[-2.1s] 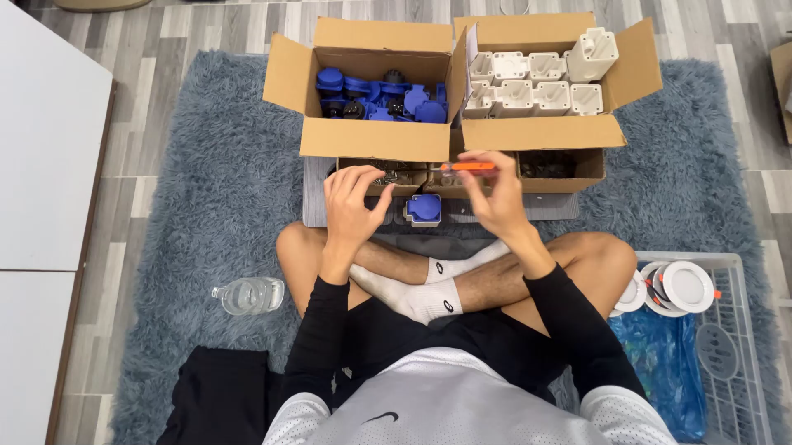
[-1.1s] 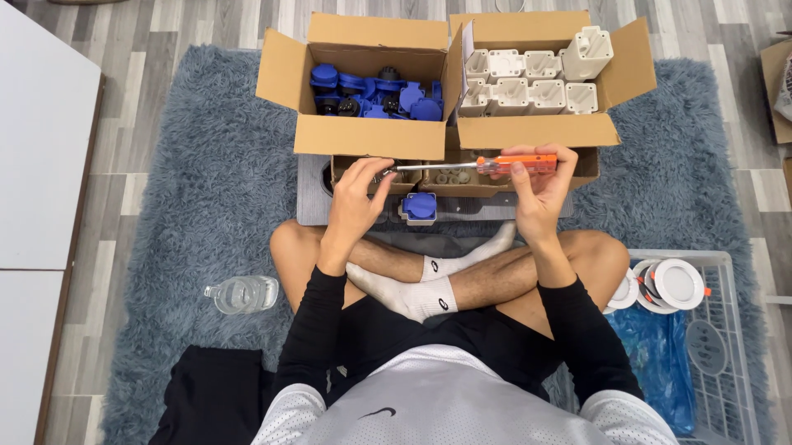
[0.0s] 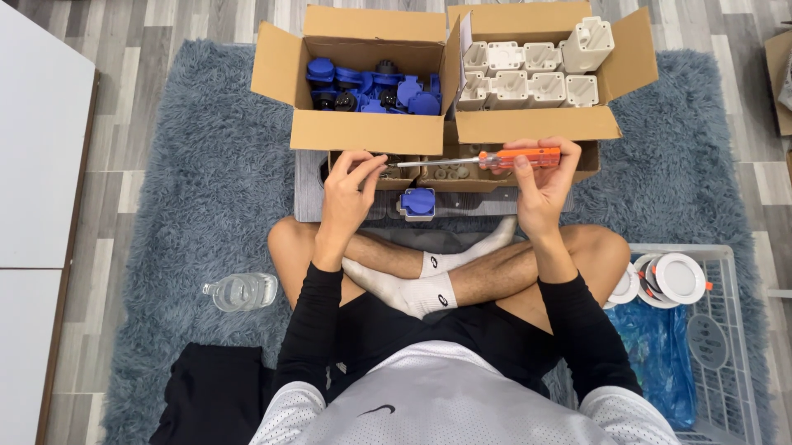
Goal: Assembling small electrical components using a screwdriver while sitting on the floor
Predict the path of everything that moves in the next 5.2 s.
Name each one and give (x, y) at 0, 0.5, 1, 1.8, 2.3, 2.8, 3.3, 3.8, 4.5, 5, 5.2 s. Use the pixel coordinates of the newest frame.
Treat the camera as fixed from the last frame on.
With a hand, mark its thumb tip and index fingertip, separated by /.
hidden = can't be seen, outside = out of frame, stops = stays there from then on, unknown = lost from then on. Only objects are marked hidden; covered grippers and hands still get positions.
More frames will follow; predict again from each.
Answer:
orange-handled screwdriver: (489, 159) (494, 160) (493, 160) (507, 140) (467, 139) (447, 137) (445, 136) (440, 136) stops
small metal screw: (390, 164) (388, 164) (386, 166) (444, 183) (429, 185) hidden hidden hidden hidden hidden hidden
left hand: (382, 165)/(387, 158) (379, 167)/(382, 160) (379, 174)/(378, 163) (436, 221)/(419, 190) (434, 220)/(419, 198) stops
right hand: (522, 154)/(545, 142) (533, 156)/(554, 144) (526, 162)/(550, 144) (532, 125)/(568, 90) (476, 134)/(495, 91) (452, 146)/(449, 92) (419, 135)/(440, 85) (438, 151)/(429, 94) (444, 156)/(422, 99) (420, 137)/(422, 98) (460, 156)/(421, 102)

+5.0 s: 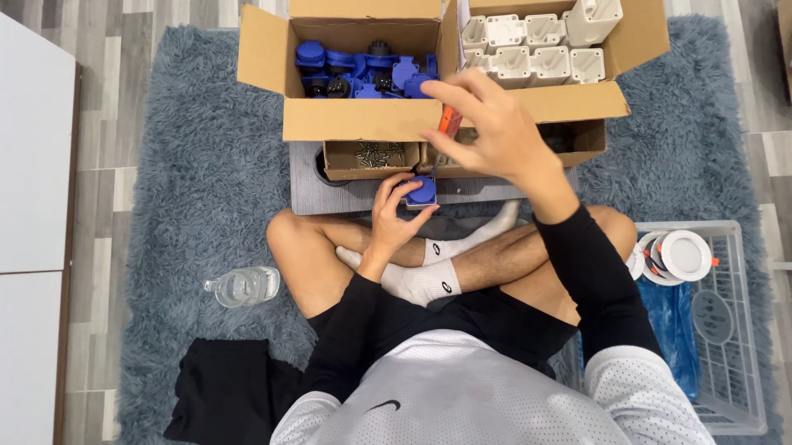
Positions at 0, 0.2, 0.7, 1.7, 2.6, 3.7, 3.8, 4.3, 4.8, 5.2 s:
right hand: (425, 126)/(426, 86) (468, 145)/(425, 90) (421, 124)/(431, 84) (434, 136)/(424, 86) (455, 146)/(422, 80) (438, 142)/(432, 90) (431, 136)/(432, 91) (460, 147)/(428, 87) (423, 136)/(427, 92) (460, 151)/(427, 96)

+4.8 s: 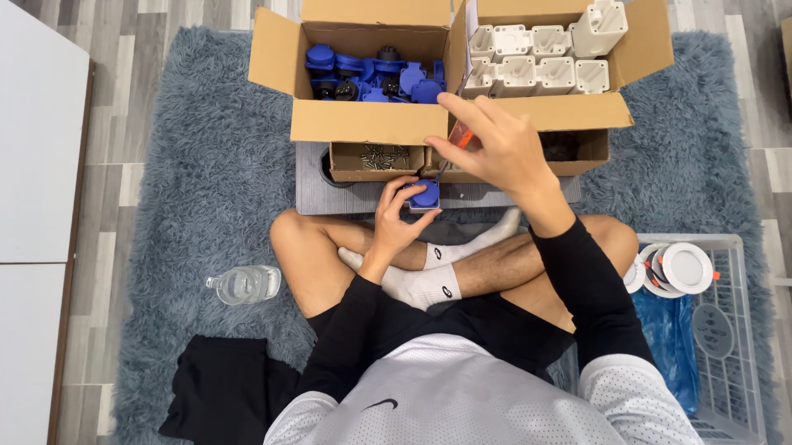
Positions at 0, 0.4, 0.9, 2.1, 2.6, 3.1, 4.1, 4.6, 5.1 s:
orange-handled screwdriver: (458, 140) (452, 144) (456, 143) (447, 143) (431, 154) (472, 145) (479, 154) stops
left hand: (439, 209)/(425, 187) (438, 209)/(424, 187) (438, 210)/(425, 188) (438, 210)/(424, 187) (435, 209)/(427, 189) (394, 160)/(385, 146) (385, 163)/(391, 157) (386, 166)/(388, 160) (393, 169)/(393, 163)
right hand: (430, 137)/(436, 94) (467, 153)/(436, 98) (429, 143)/(438, 97) (449, 143)/(470, 109) (431, 160)/(442, 138) (496, 145)/(528, 123) (503, 153)/(536, 131) (510, 153)/(546, 130) (513, 153)/(547, 130)

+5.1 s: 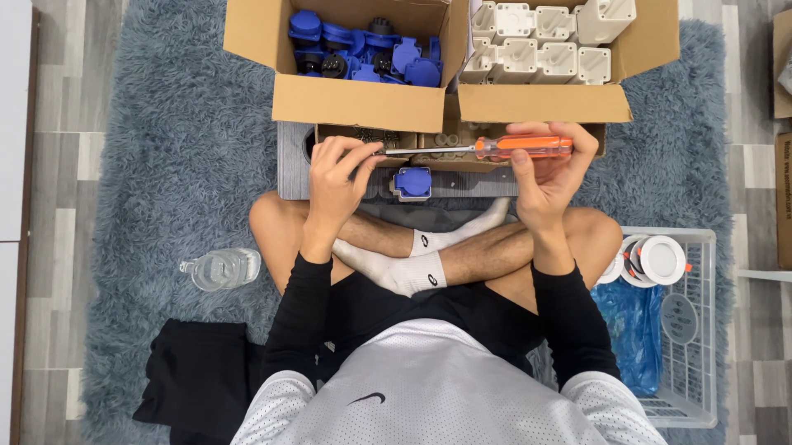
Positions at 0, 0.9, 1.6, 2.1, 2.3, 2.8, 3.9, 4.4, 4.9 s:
orange-handled screwdriver: (484, 148) (474, 165) (374, 170) (376, 168) (383, 170) (394, 177) (402, 187) (404, 187) (408, 181)
small metal screw: (380, 152) (408, 196) hidden hidden hidden hidden hidden hidden hidden
left hand: (382, 154)/(382, 147) (427, 198)/(423, 156) (391, 185)/(364, 146) (395, 178)/(359, 140) (402, 179)/(373, 144) (413, 189)/(397, 153) (422, 197)/(418, 165) (416, 195)/(419, 164) (403, 185)/(416, 156)
right hand: (515, 148)/(554, 125) (490, 160)/(536, 112) (449, 174)/(462, 144) (413, 199)/(412, 178) (415, 200)/(413, 183) stops

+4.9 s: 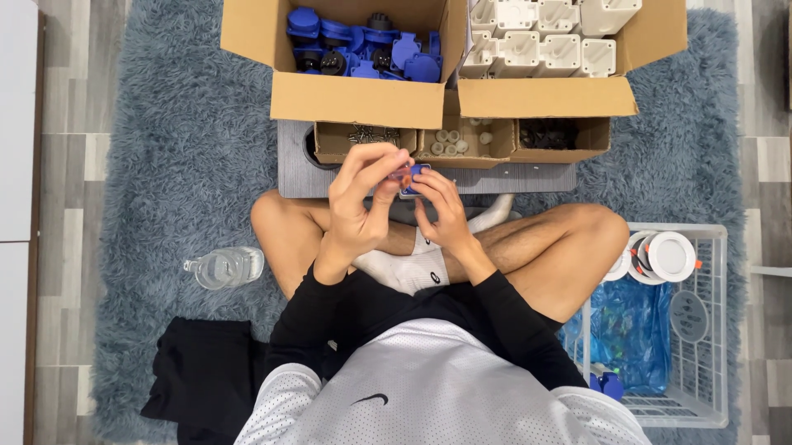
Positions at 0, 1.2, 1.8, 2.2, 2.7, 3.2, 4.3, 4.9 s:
left hand: (398, 181)/(410, 151) (416, 189)/(405, 156) (419, 187)/(407, 157) (396, 181)/(407, 152) (416, 186)/(413, 156) (425, 197)/(417, 165) (409, 186)/(421, 160) (407, 186)/(423, 160)

